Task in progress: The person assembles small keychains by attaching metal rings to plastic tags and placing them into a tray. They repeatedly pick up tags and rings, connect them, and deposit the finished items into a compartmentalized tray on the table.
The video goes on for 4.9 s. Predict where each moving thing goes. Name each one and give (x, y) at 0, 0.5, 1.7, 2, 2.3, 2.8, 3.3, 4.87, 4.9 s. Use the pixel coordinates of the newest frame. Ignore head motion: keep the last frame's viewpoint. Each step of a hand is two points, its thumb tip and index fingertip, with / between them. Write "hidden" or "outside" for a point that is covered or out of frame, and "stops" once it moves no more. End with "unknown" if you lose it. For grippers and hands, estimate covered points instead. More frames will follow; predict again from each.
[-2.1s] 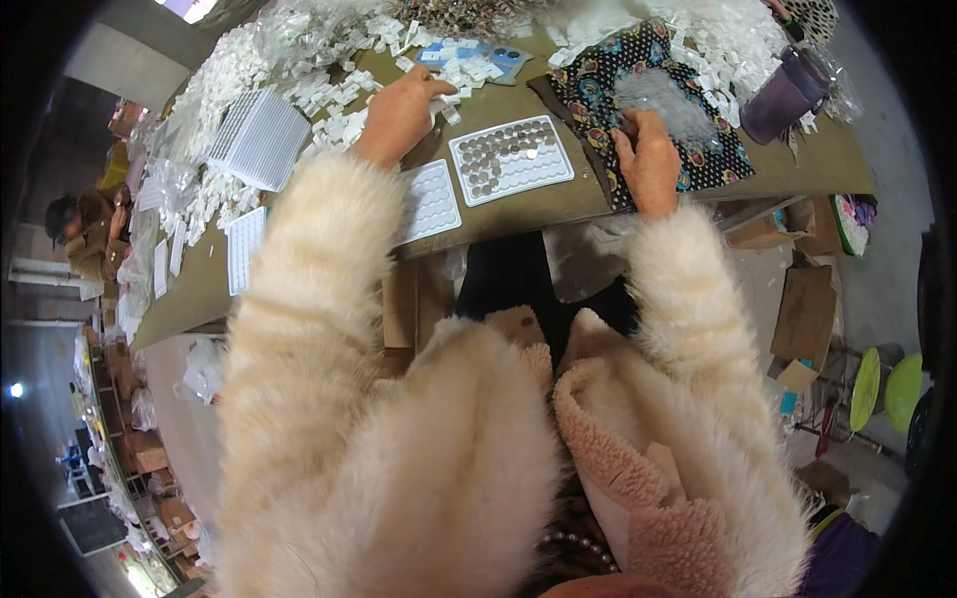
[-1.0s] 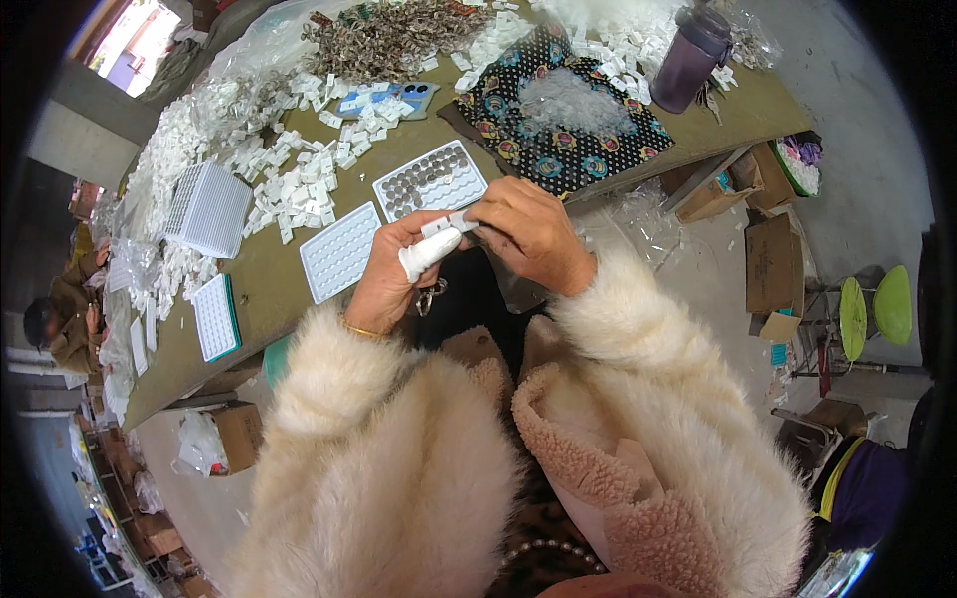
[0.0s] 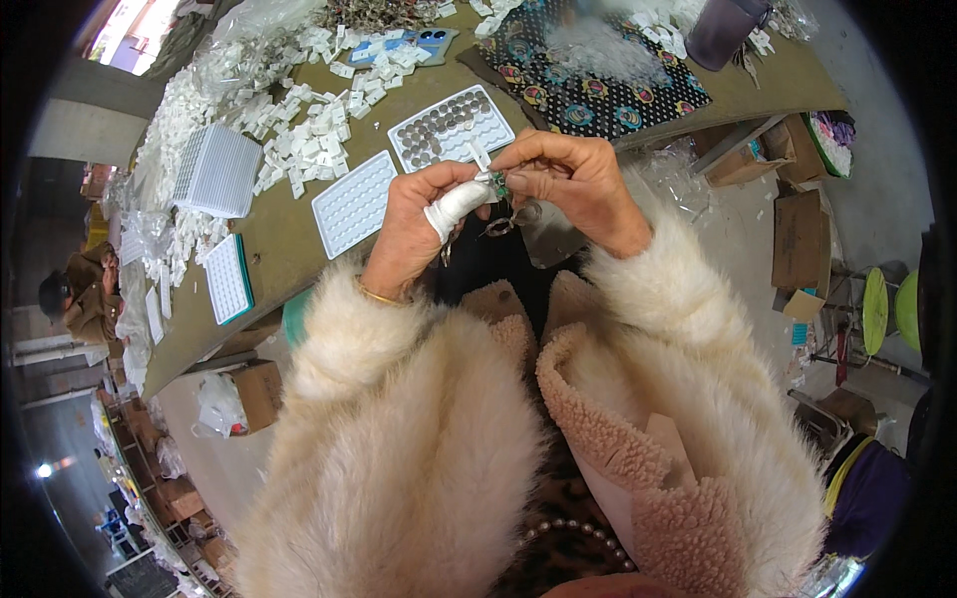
small wire coil with green circuit board: (505, 212) (508, 218) (513, 193) (507, 203) (500, 212) (490, 228) (480, 238) hidden hidden
left hand: (484, 188)/(487, 183) (487, 191)/(491, 193) (486, 173)/(492, 169) (489, 185)/(486, 175) (483, 193)/(482, 179) (489, 185)/(497, 154) (488, 182)/(488, 153) (493, 189)/(503, 162) (492, 189)/(503, 161)
right hand: (507, 179)/(494, 165) (505, 193)/(495, 179) (510, 174)/(505, 159) (510, 180)/(497, 148) (504, 191)/(478, 134) (513, 179)/(521, 162) (511, 183)/(514, 164) (530, 169)/(527, 177) (531, 169)/(527, 177)

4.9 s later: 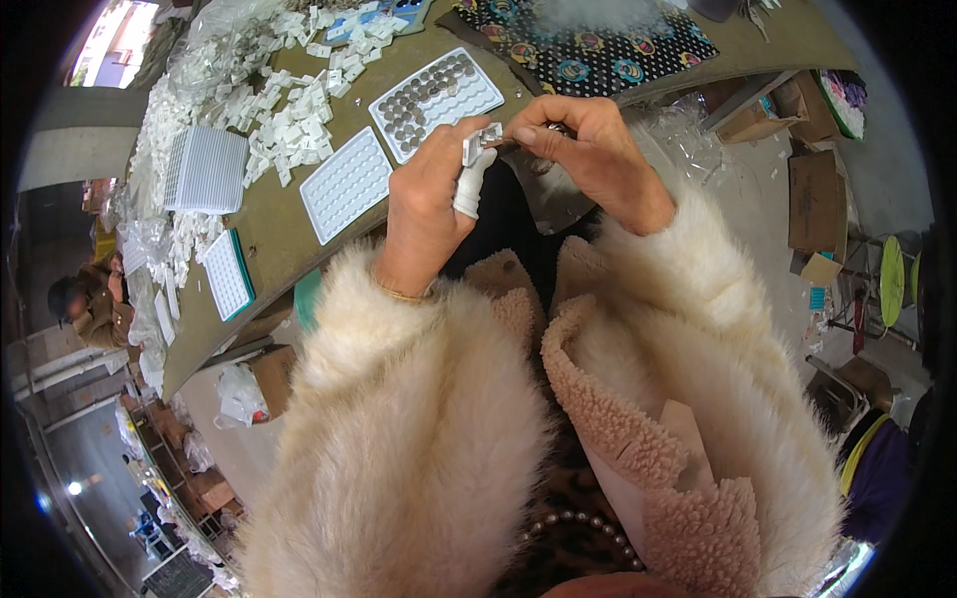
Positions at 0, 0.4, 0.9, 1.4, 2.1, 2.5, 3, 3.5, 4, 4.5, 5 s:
small white hinged plastic case: (481, 141) (453, 131) (461, 124) (470, 130) (466, 230) hidden hidden hidden (488, 99) (450, 135) (391, 168)
small wire coil with green circuit board: hidden hidden (497, 216) (476, 216) hidden hidden hidden hidden (491, 212) (437, 252) (410, 273)
left hand: (480, 157)/(488, 126) (470, 144)/(471, 118) (461, 131)/(487, 136) (485, 150)/(497, 129) (486, 227)/(502, 170) (522, 582)/(618, 582) outside (524, 579)/(658, 542) (497, 124)/(528, 85) (462, 163)/(484, 143) (404, 186)/(422, 169)
right hand: (521, 132)/(518, 141) (517, 123)/(509, 123) (513, 136)/(502, 132) (513, 136)/(512, 133) (559, 188)/(547, 197) (716, 575)/(659, 452) (662, 567)/(654, 451) (662, 565)/(683, 437) (539, 125)/(561, 73) (485, 163)/(469, 149) (451, 110)/(430, 105)

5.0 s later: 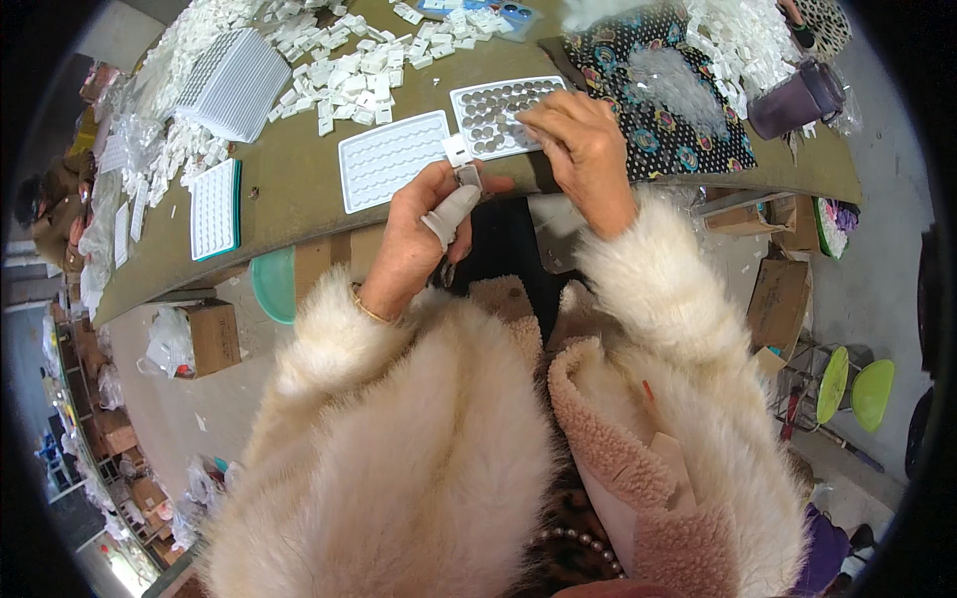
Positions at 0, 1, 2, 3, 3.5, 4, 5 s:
small white hinged plastic case: (462, 161) (464, 145) (478, 146) (462, 138) (462, 143) (479, 169) (556, 182)
small wire coil with green circuit board: (444, 274) (456, 250) (463, 247) (450, 248) (456, 254) (467, 255) (503, 270)
left hand: (472, 185)/(490, 175) (466, 176)/(481, 168) (479, 170)/(493, 170) (461, 166)/(473, 173) (465, 170)/(478, 166) (488, 187)/(494, 200) (557, 195)/(565, 215)
right hand: (538, 132)/(525, 119) (510, 143)/(505, 133) (501, 151)/(507, 139) (505, 142)/(500, 134) (491, 144)/(495, 140) (498, 173)/(504, 168) (562, 163)/(555, 160)

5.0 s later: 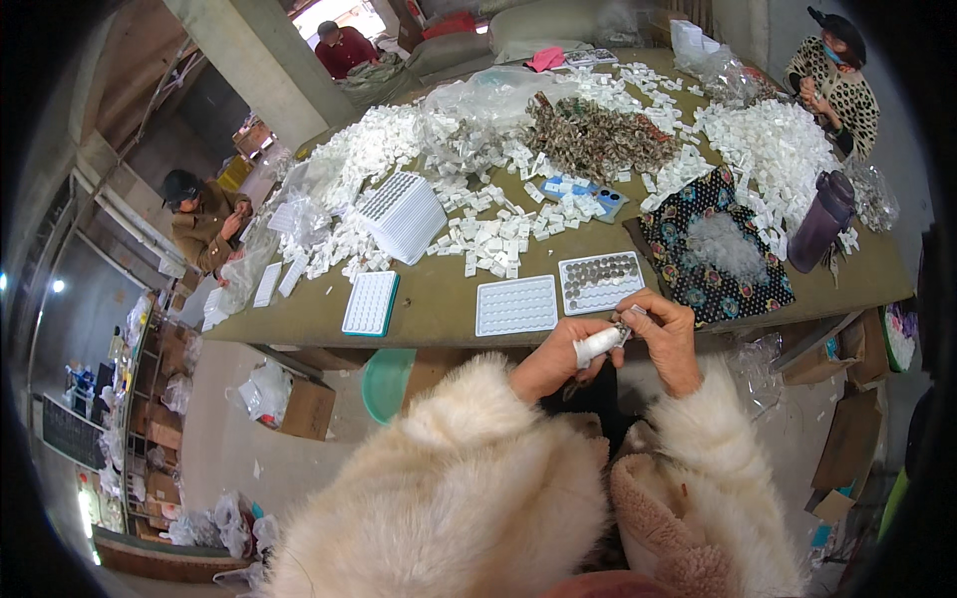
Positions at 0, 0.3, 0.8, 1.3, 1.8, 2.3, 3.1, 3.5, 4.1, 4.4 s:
small wire coil with green circuit board: (577, 388) (584, 391) (603, 408) (592, 391) (600, 375) (591, 385) hidden hidden (594, 378) (596, 386)
left hand: (617, 337)/(625, 354) (611, 326)/(626, 343) (600, 327)/(607, 346) (589, 313)/(602, 323) (603, 324)/(622, 333) (612, 323)/(628, 340) (622, 335)/(623, 331) (616, 338)/(618, 330) (605, 316)/(618, 315) (618, 322)/(632, 332)
right hand: (625, 316)/(620, 313) (624, 327)/(623, 308) (620, 329)/(624, 315) (630, 317)/(633, 306) (712, 263)/(712, 267) (707, 265)/(709, 263) (642, 335)/(643, 339) (637, 329)/(638, 330) (648, 317)/(646, 310) (642, 322)/(641, 316)

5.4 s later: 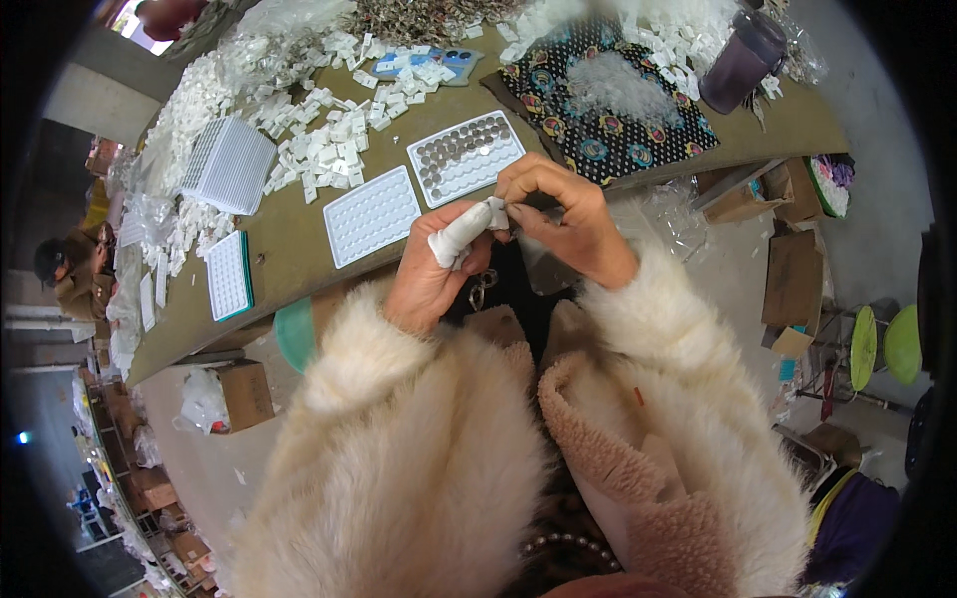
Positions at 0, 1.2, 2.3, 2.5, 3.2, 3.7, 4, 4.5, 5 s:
small white hinged plastic case: hidden (443, 71) (423, 99) (404, 93) (399, 95) (389, 104) (389, 105) (386, 75) (511, 112)
bunch of wire coils with green circuit boards: hidden hidden hidden hidden outside (527, 32) (497, 18) outside (517, 120)
left hand: (476, 204)/(503, 226) (374, 179)/(390, 181) (407, 129)/(400, 110) (398, 123)/(388, 106) (398, 121)/(386, 107) (393, 117)/(383, 103) (396, 118)/(387, 106) (390, 99)/(387, 82) (494, 151)/(495, 113)
right hand: (518, 210)/(522, 203) (476, 96)/(455, 79) (420, 93)/(417, 100) (446, 37)/(455, 28) outside (551, 21)/(575, 19) (514, 38)/(540, 31) outside (516, 100)/(489, 47)

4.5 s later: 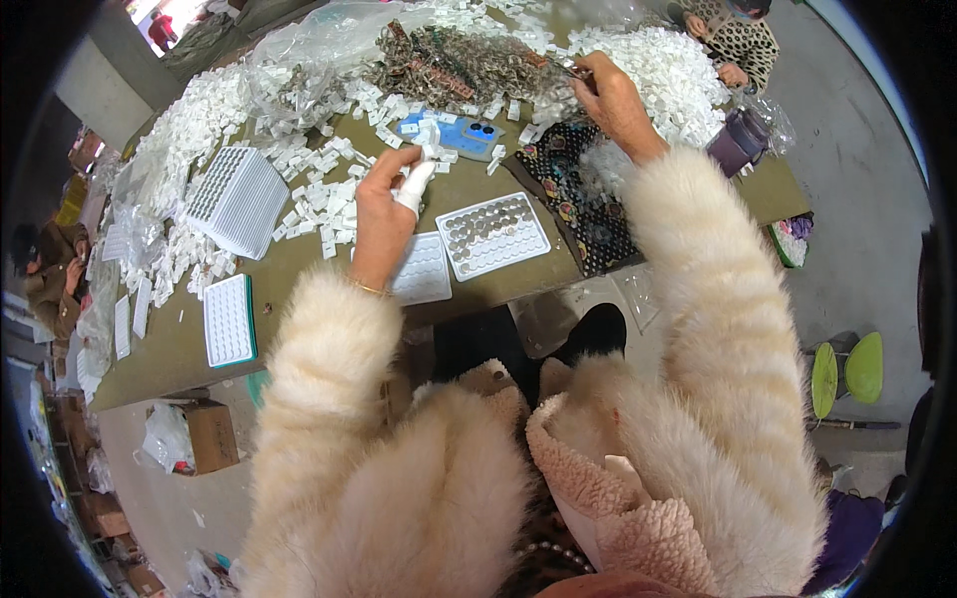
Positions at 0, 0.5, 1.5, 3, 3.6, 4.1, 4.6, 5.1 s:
small white hinged plastic case: (428, 144) (560, 209) (600, 306) (543, 273) (542, 284) (514, 274) (453, 230) (485, 236)
bunch of wire coils with green circuit boards: (538, 78) (567, 218) (617, 287) (594, 330) (582, 327) (553, 335) (564, 292) (577, 247)
left hand: (429, 169)/(427, 150) (542, 241)/(547, 208) (588, 322)/(603, 292) (529, 285)/(537, 264) (538, 281)/(540, 275) (518, 289)/(513, 281) (465, 248)/(469, 242) (500, 249)/(504, 240)
right hand: (570, 83)/(578, 66) (566, 199)/(555, 150) (608, 249)/(614, 211) (589, 290)/(584, 264) (570, 292)/(568, 271) (539, 300)/(544, 294) (558, 250)/(563, 240) (556, 205)/(551, 195)

